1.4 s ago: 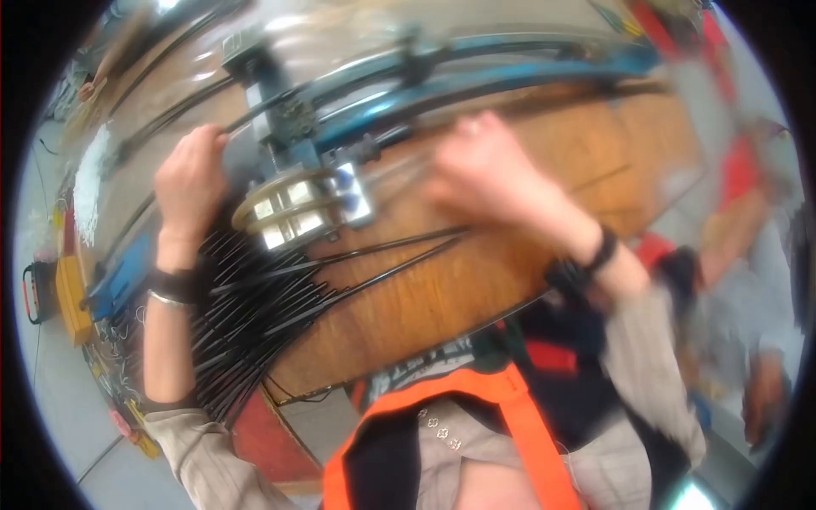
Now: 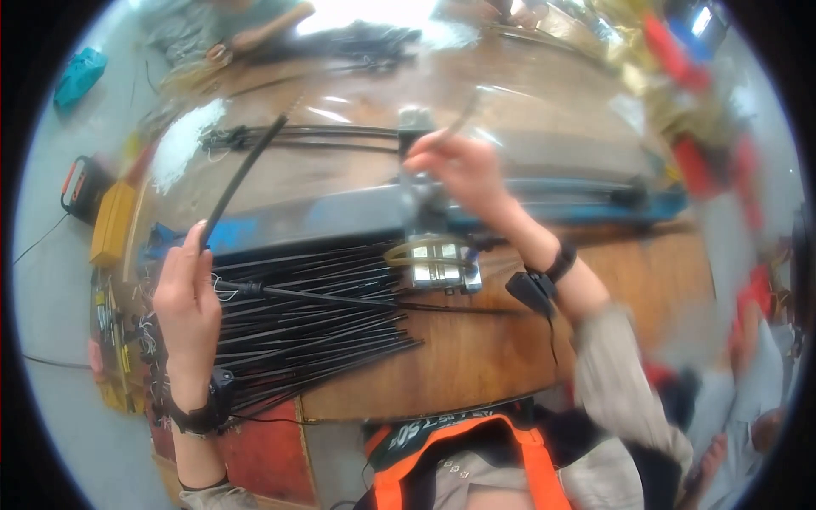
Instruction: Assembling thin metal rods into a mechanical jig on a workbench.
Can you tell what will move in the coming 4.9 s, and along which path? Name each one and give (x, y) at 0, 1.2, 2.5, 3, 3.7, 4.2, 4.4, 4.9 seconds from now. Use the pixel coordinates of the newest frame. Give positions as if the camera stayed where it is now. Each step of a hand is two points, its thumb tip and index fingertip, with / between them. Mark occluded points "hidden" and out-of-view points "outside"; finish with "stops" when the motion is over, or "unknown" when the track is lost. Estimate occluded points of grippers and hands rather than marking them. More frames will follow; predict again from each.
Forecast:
black umbrella shaft: (207, 232) (299, 207) (306, 203) (302, 191) (315, 194) (285, 195) (250, 184) (269, 139)
black umbrella shaft: hidden hidden (367, 304) (367, 304) (376, 341) (347, 351) (350, 345) (347, 340)
long thin coil spring: (453, 125) (509, 183) hidden hidden hidden hidden hidden hidden
left hand: (201, 257)/(201, 220) (375, 189)/(368, 186) (367, 192)/(360, 194) (364, 186)/(361, 185) (436, 343)/(454, 319) (349, 186)/(337, 183) (321, 186)/(312, 185) (397, 355)/(408, 330)
right hand: (412, 158)/(409, 153) (601, 188)/(602, 184) (524, 253)/(521, 236) (512, 269)/(509, 251) (518, 326)/(530, 316) (497, 335)/(505, 328) (493, 341)/(500, 333) (480, 334)/(494, 322)

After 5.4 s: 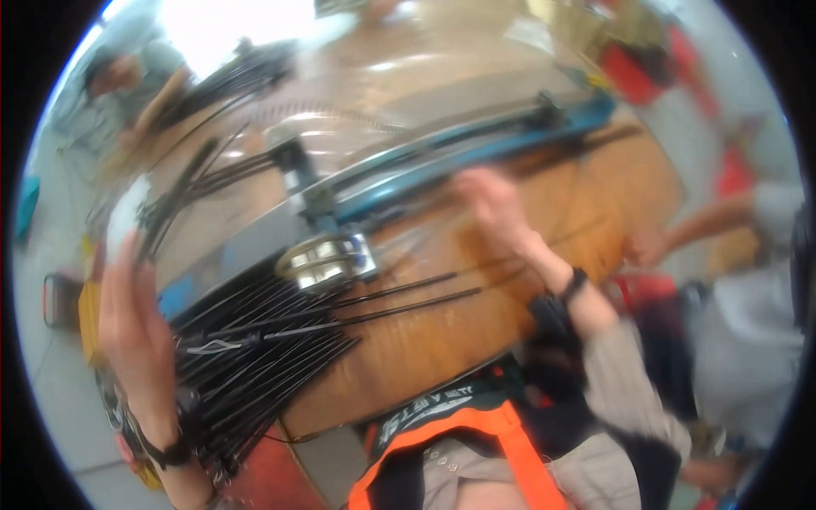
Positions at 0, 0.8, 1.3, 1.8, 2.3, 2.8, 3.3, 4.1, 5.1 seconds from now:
black umbrella shaft: (143, 252) (180, 288) (227, 244) (231, 244) (229, 250) (234, 250) (225, 232) (216, 211) (216, 211)
black umbrella shaft: (325, 325) (325, 325) (325, 325) (325, 325) (325, 325) (325, 325) (322, 330) (276, 266) (166, 291)
long thin coil spring: (383, 127) (280, 180) (414, 150) (423, 152) hidden hidden hidden hidden hidden
long thin coil spring: hidden hidden hidden hidden hidden hidden hidden (446, 219) (250, 176)
left hand: (143, 270)/(139, 232) (167, 299)/(160, 273) (269, 216)/(269, 209) (290, 205)/(281, 210) (280, 215)/(272, 220) (279, 215)/(274, 221) (244, 218)/(240, 217) (273, 256)/(296, 213) (158, 296)/(150, 283)
right hand: (459, 186)/(452, 173) (287, 206)/(290, 204) (511, 115)/(510, 112) (511, 117)/(512, 115) (458, 166)/(450, 150) (408, 221)/(402, 203) (456, 306)/(460, 281) (524, 192)/(521, 180) (257, 196)/(259, 196)

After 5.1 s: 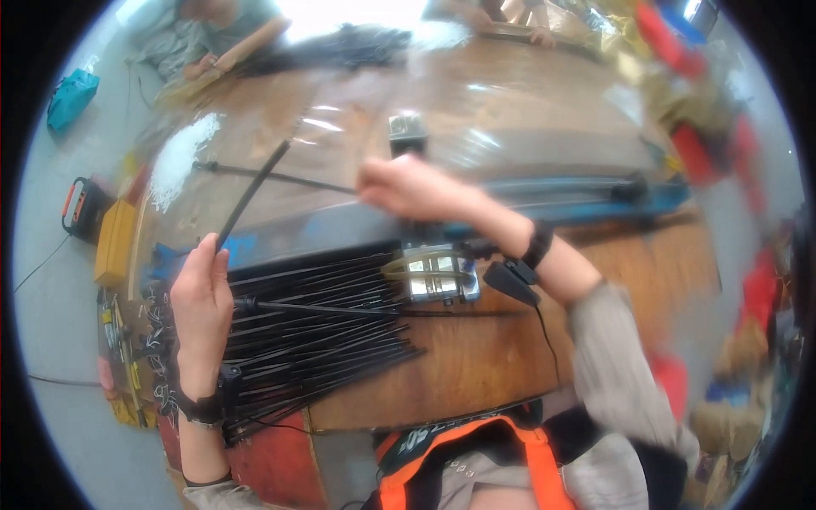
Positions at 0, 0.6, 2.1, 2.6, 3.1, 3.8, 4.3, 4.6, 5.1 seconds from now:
black umbrella shaft: (219, 245) (306, 219) (307, 215) (292, 188) (274, 185) stops
black umbrella shaft: (357, 312) (357, 312) (357, 312) (392, 318) (391, 322) (197, 230) (223, 245) (306, 219) (290, 218)
long thin coil spring: (362, 159) (519, 189) hidden hidden hidden hidden hidden hidden hidden
long thin coil spring: (594, 310) (594, 310) (594, 310) (594, 310) (584, 308) (400, 156) (465, 133) (523, 187) (515, 186)
left hand: (219, 252)/(213, 234) (354, 216)/(350, 211) (366, 202)/(359, 206) (307, 185)/(306, 171) (427, 331)/(440, 315) (198, 244)/(197, 208) (224, 252)/(225, 227) (339, 217)/(343, 208) (389, 204)/(379, 205)
right hand: (365, 183)/(364, 182) (601, 185)/(599, 182) (497, 258)/(497, 245) (479, 335)/(490, 313) (492, 326)/(504, 316) (405, 181)/(403, 177) (475, 179)/(468, 178) (598, 186)/(595, 184) (598, 185)/(597, 183)

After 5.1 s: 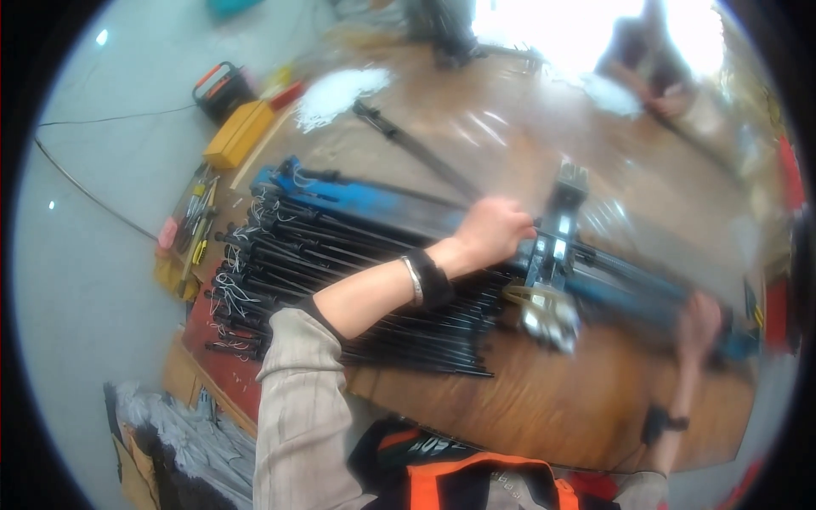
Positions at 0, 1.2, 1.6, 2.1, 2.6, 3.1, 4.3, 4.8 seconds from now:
black umbrella shaft: (427, 198) (451, 209) (445, 188) (413, 177) stops
black umbrella shaft: hidden hidden hidden hidden hidden (374, 297) (588, 282) (575, 268)
bunch of long thin coil springs: (683, 359) (683, 359) (683, 359) (636, 376) (627, 366) (638, 360) (632, 395) (632, 395)
left hand: (528, 233)/(519, 229) (509, 220)/(500, 221) (484, 206)/(479, 202) (425, 226)/(428, 217) (431, 290)/(429, 285) (458, 320)/(454, 312) (588, 292)/(615, 286) (571, 285)/(601, 281)
right hand: (693, 304)/(694, 302) (586, 321)/(595, 305) (565, 368)/(598, 330) (568, 382)/(566, 367) (548, 379)/(547, 369) (543, 362)/(544, 353) (663, 333)/(676, 321) (655, 321)/(670, 310)

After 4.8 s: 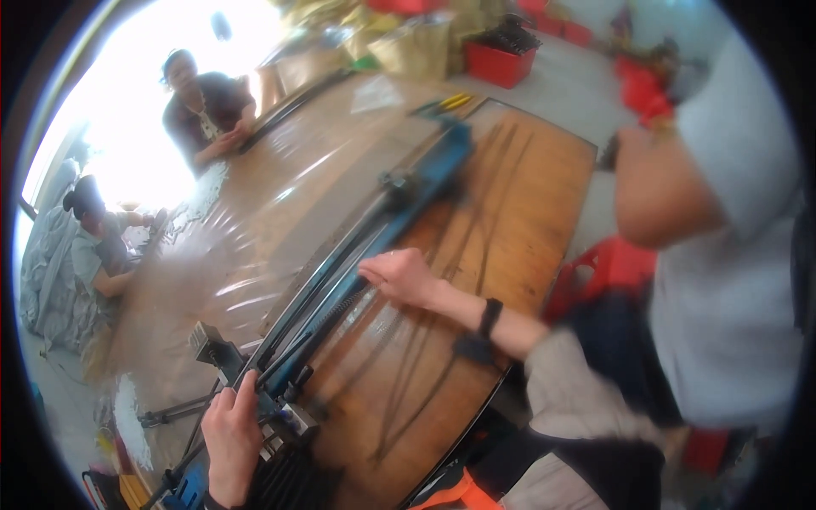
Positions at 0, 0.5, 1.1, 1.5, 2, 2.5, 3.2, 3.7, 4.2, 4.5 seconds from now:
black umbrella shaft: (242, 398) (240, 426) (256, 441) (234, 450) (193, 481) (209, 469) (231, 403) (232, 404) (227, 429) (225, 429)
long thin coil spring: (363, 280) (341, 332) (309, 368) (307, 361) (209, 354) (215, 374) (317, 280) hidden hidden hidden
left hand: (260, 401)/(263, 374) (241, 428)/(237, 399) (248, 460)/(245, 436) (223, 468)/(215, 448) (180, 508)/(168, 497) (189, 492)/(179, 483) (230, 396)/(228, 402) stops
right hand: (349, 291)/(341, 273) (338, 348)/(323, 329) (300, 393)/(289, 383) (314, 353)/(300, 342) (218, 382)/(215, 377) (229, 381)/(230, 380) (365, 219)/(367, 216) (359, 244)/(345, 236) (333, 363)/(314, 352) (325, 371)/(309, 361)

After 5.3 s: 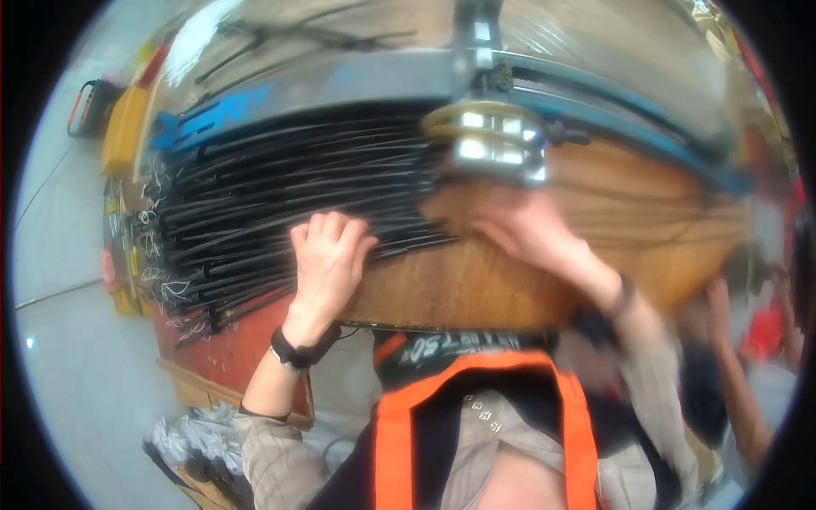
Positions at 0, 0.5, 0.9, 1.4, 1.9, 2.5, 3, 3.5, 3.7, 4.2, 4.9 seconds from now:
black umbrella shaft: (319, 265) (337, 266) (411, 164) (514, 96) (387, 110) (194, 84) (183, 128) (259, 94) (317, 60) (311, 70) (332, 67)
long thin coil spring: hidden (590, 233) (605, 191) (638, 160) (599, 147) (599, 120) outside (555, 57) (586, 84) (586, 95) hidden
left hand: (366, 236)/(360, 229) (397, 252)/(391, 249) (413, 185)/(445, 162) (509, 116)/(552, 97) (377, 122)/(424, 85) (213, 89)/(223, 46) (182, 138)/(183, 102) (280, 96)/(292, 72) (419, 53)/(418, 48) (433, 60)/(426, 59) (419, 59)/(407, 61)
right hand: (480, 230)/(481, 219) (487, 246)/(469, 218) (563, 198)/(583, 170) (626, 130)/(646, 121) (567, 161)/(594, 111) (608, 132)/(608, 115) (445, 39)/(443, 32) (651, 105)/(648, 105) (685, 126)/(686, 124) (679, 129)/(681, 124) (572, 158)/(575, 136)

